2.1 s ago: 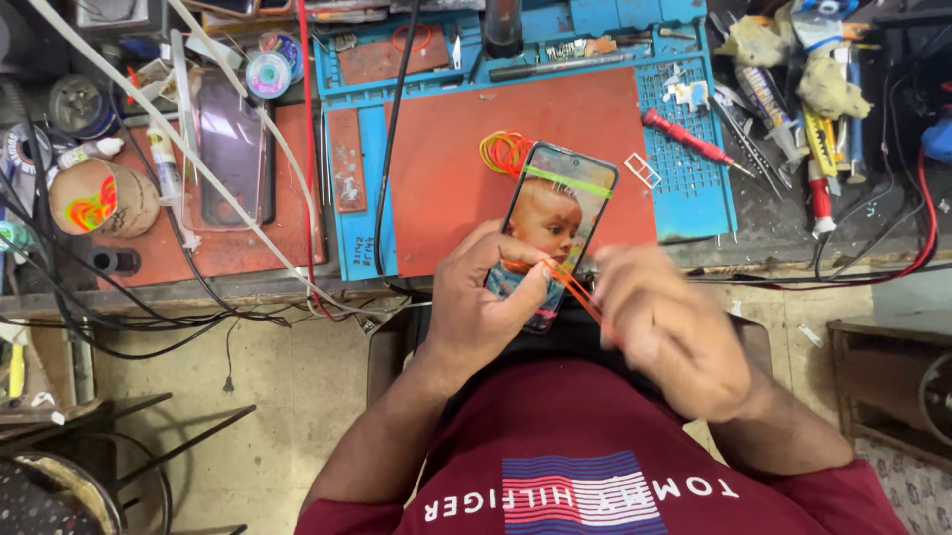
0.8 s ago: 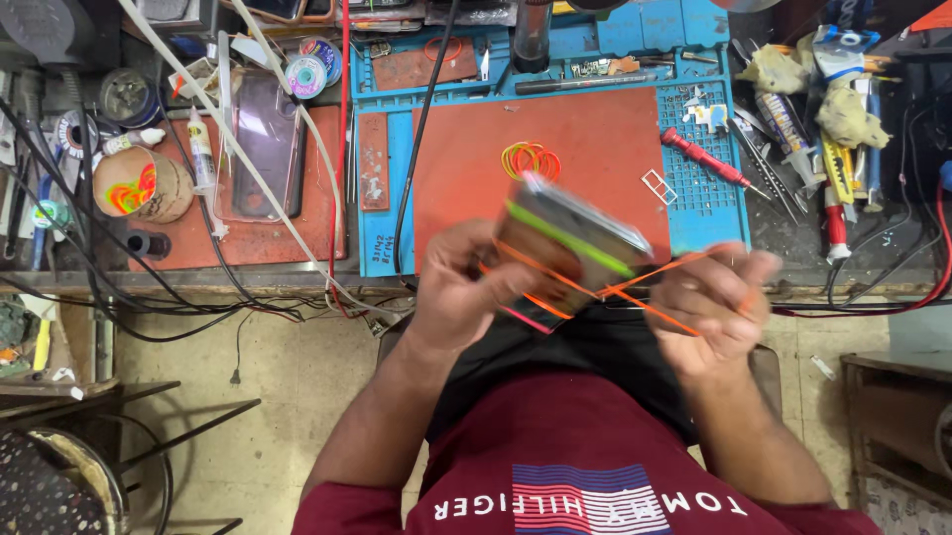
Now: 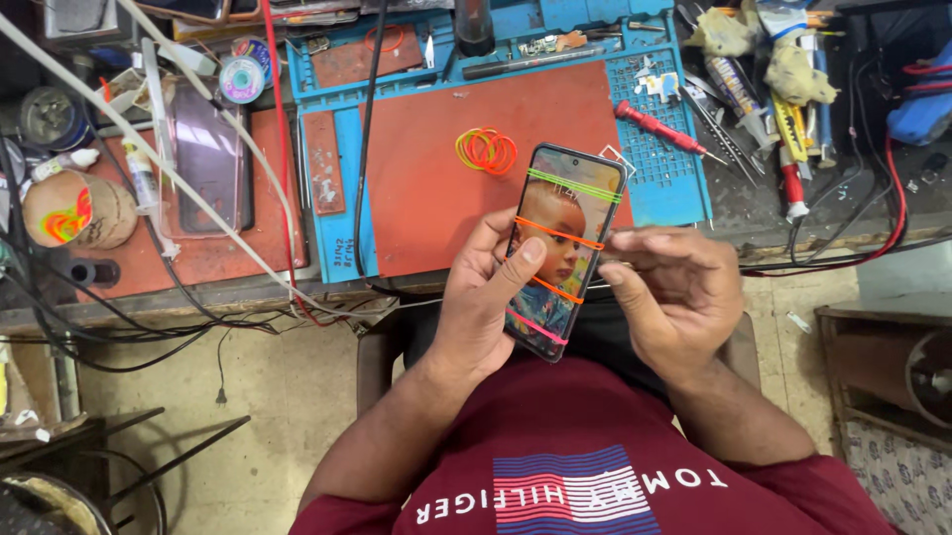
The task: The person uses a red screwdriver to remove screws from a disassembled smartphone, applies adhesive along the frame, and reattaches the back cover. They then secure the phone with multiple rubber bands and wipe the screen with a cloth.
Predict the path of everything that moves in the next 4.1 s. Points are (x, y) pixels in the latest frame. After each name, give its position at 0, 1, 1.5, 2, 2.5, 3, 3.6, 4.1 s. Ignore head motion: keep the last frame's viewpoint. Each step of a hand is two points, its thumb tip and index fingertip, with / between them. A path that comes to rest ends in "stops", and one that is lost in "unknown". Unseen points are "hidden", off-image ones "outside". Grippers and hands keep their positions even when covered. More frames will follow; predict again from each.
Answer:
smartphone: (559, 250) (547, 284) (493, 196) (473, 197) (473, 210) (478, 202) (479, 192) (457, 198)
orange rubber band: (559, 233) (522, 282) (485, 240) (479, 234) (484, 247) (496, 242) (499, 235) (475, 232)
white SIM tray: (617, 159) (617, 159) (611, 169) (588, 183) stops
metal tweezers: (723, 137) (723, 137) (723, 137) (723, 137) (723, 137) (723, 137) (723, 137) (719, 116)
left hand: (531, 249)/(540, 217) (497, 269)/(498, 242) (473, 255)/(486, 208) (482, 255)/(482, 206) (496, 265)/(484, 212) (537, 290)/(495, 198) (547, 281)/(494, 192) (511, 277)/(494, 220)
right hand: (606, 254)/(656, 224) (614, 235)/(609, 203) (603, 175)/(611, 150) (539, 301)/(556, 250) (538, 322)/(567, 254) (545, 313)/(562, 274) (556, 301)/(567, 278) (735, 154)/(753, 120)

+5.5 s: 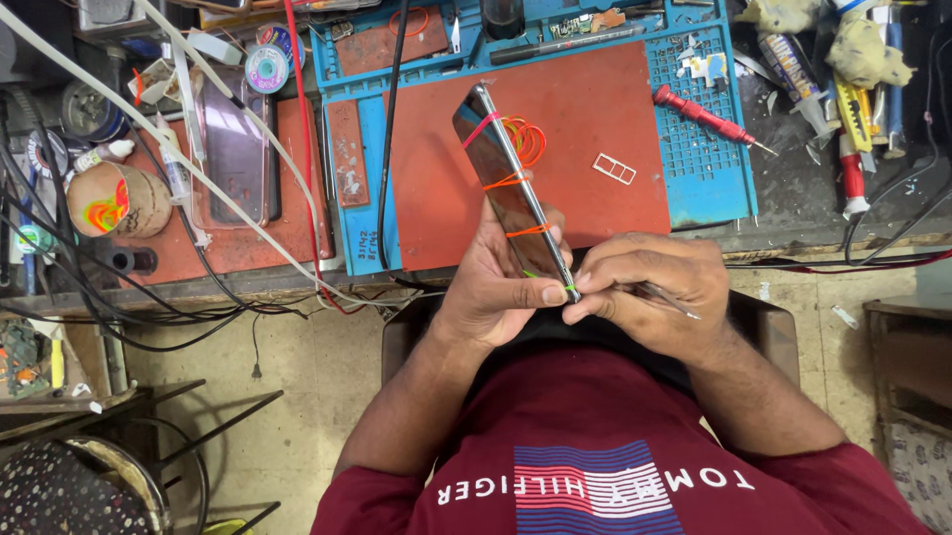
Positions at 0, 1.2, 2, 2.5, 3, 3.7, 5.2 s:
smartphone: (515, 195) (511, 180) (482, 192) (475, 206) (469, 216) (468, 213) (453, 219)
orange rubber band: (527, 230) (533, 225) (500, 223) (498, 235) (500, 247) (497, 242) (485, 246)
metal tweezers: (659, 297) (650, 320) (694, 259) (663, 350) (682, 346) (675, 285) (694, 115)
left hand: (558, 296)/(527, 186) (578, 274)/(526, 167) (548, 283)/(489, 179) (548, 289)/(476, 180) (552, 293)/(475, 187) (549, 293)/(476, 183) (533, 300)/(459, 189)
right hand: (573, 299)/(588, 280) (590, 290)/(598, 269) (783, 249)/(696, 262) (588, 320)/(624, 316) (597, 320)/(628, 308) (607, 278)/(639, 264) (708, 154)/(718, 126)

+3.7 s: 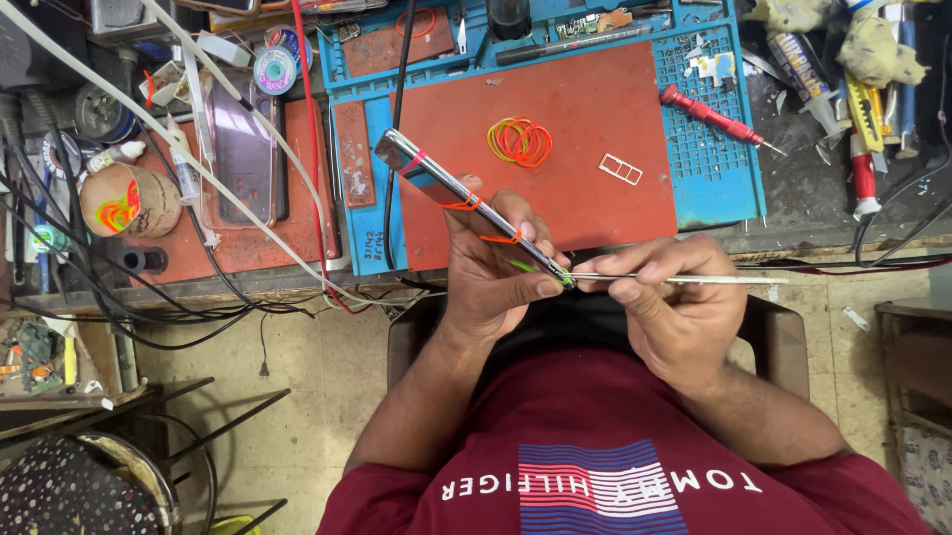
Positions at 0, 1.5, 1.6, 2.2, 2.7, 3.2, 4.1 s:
smartphone: (473, 210) (457, 216) (454, 220) (447, 252) (457, 256) (460, 255) (465, 248)
orange rubber band: (501, 238) (489, 242) (489, 245) (488, 261) (507, 262) (517, 261) (524, 252)
white SIM tray: (620, 169) (620, 169) (620, 169) (617, 196) (581, 287) (566, 277) (597, 253)
metal tweezers: (678, 278) (700, 109) (695, 120) (688, 140) stops
left hand: (554, 288)/(480, 180) (537, 295)/(464, 186) (535, 294)/(465, 188) (526, 295)/(474, 230) (543, 292)/(490, 233) (546, 289)/(494, 234) (545, 276)/(491, 223)
right hand: (611, 272)/(642, 258) (713, 149)/(722, 120) (694, 151)/(696, 129) (619, 218)/(617, 186) (587, 286)/(606, 275) (577, 286)/(588, 270) (623, 266)/(640, 247)

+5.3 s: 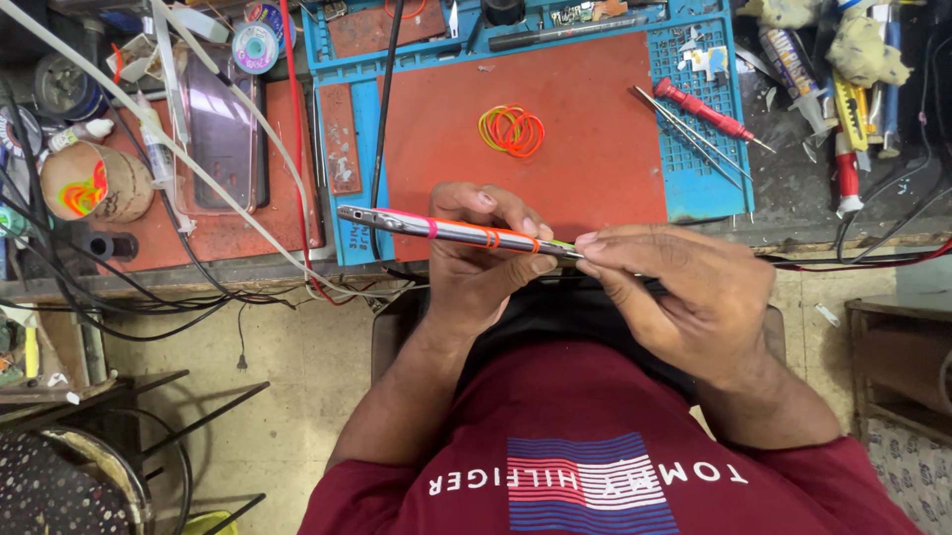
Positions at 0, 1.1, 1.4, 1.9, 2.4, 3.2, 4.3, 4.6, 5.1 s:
smartphone: (458, 233) (480, 188) (480, 177) (481, 186) (501, 186) (545, 262) (581, 352) (580, 353) (575, 343)
orange rubber band: (535, 245) (513, 217) (513, 212) (516, 221) (518, 226) (585, 264) (584, 348) (583, 349) (576, 346)
left hand: (548, 266)/(490, 207) (555, 253)/(517, 197) (556, 245)/(519, 186) (556, 259)/(520, 188) (558, 272)/(522, 181) (487, 294)/(557, 250) (589, 292)/(629, 257) (586, 291)/(626, 259) (574, 287)/(614, 251)
right hand: (587, 262)/(596, 240) (570, 263)/(592, 222) (572, 264)/(597, 228) (572, 280)/(600, 247) (604, 262)/(615, 237) (637, 278)/(678, 203) (608, 293)/(618, 269) (613, 289)/(615, 270) (597, 316)/(627, 276)

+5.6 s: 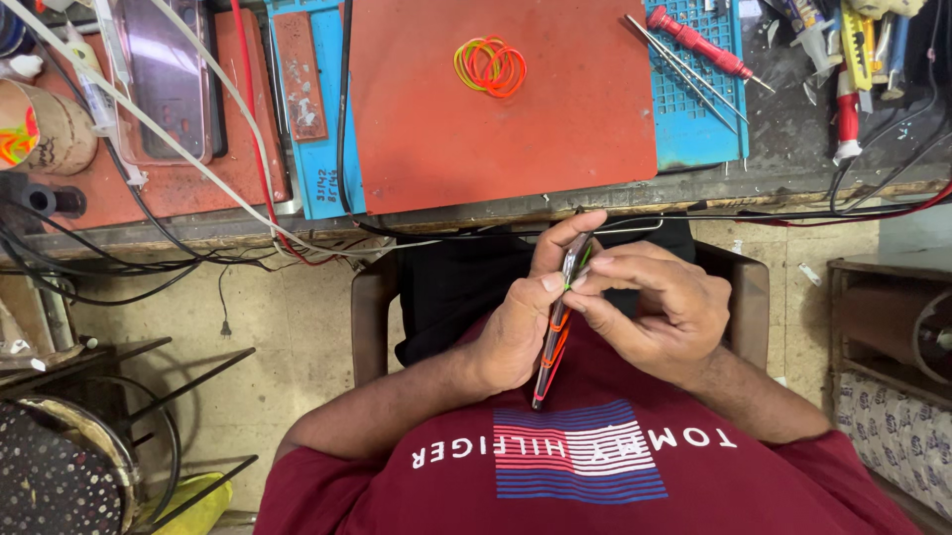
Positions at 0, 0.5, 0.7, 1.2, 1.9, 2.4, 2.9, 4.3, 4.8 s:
smartphone: (559, 322) (511, 259) (505, 251) (495, 242) (445, 185) (442, 174) (518, 123) (510, 95) (510, 95)
orange rubber band: (561, 325) (516, 258) (513, 238) (508, 231) (419, 187) (417, 171) (485, 117) (484, 93) (484, 93)
bunch of colored rubber bands: (489, 67) (489, 67) (489, 67) (489, 67) (489, 67) (453, 64) (525, 17) hidden hidden
left hand: (554, 277)/(601, 220) (434, 245)/(498, 161) (485, 223)/(495, 180) (477, 212)/(487, 181) (395, 220)/(340, 140) (423, 225)/(352, 128) (500, 166)/(438, 84) unknown
right hand: (577, 298)/(602, 258) (564, 311)/(563, 255) (553, 306)/(572, 242) (537, 313)/(550, 232) (515, 73)/(475, 23) (456, 58)/outside (524, 10)/outside unknown

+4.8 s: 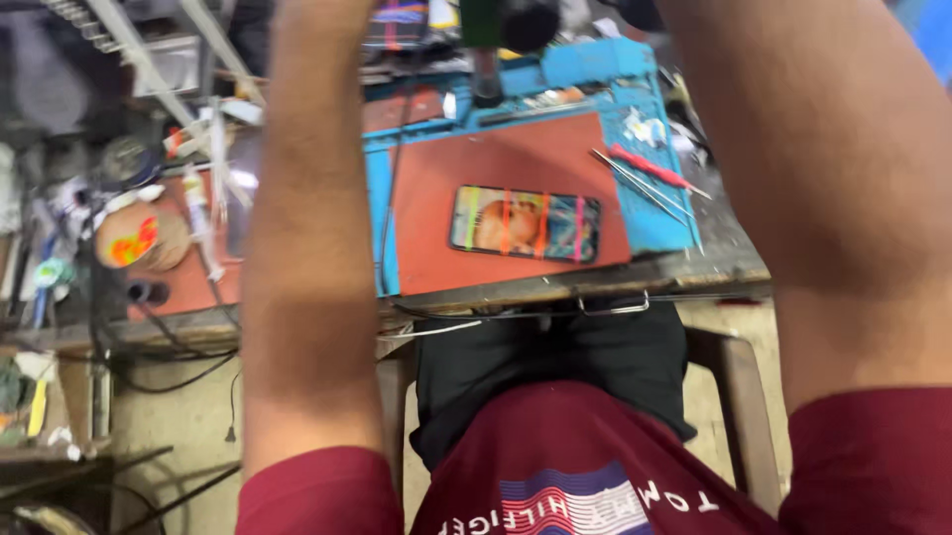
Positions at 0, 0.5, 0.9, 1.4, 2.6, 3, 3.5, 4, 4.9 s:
stained yellow cloth: (700, 107) (700, 107) (729, 52) (641, 161) (520, 288) (576, 310) (533, 313) (562, 313) (591, 329)
left hand: outside (400, 103)/(396, 97) (554, 334)/(540, 333) (595, 247)/(569, 183) (529, 286)/(538, 212) (541, 313)/(549, 307) (497, 320)/(500, 328) (516, 327)/(506, 309) (571, 354)/(565, 315)

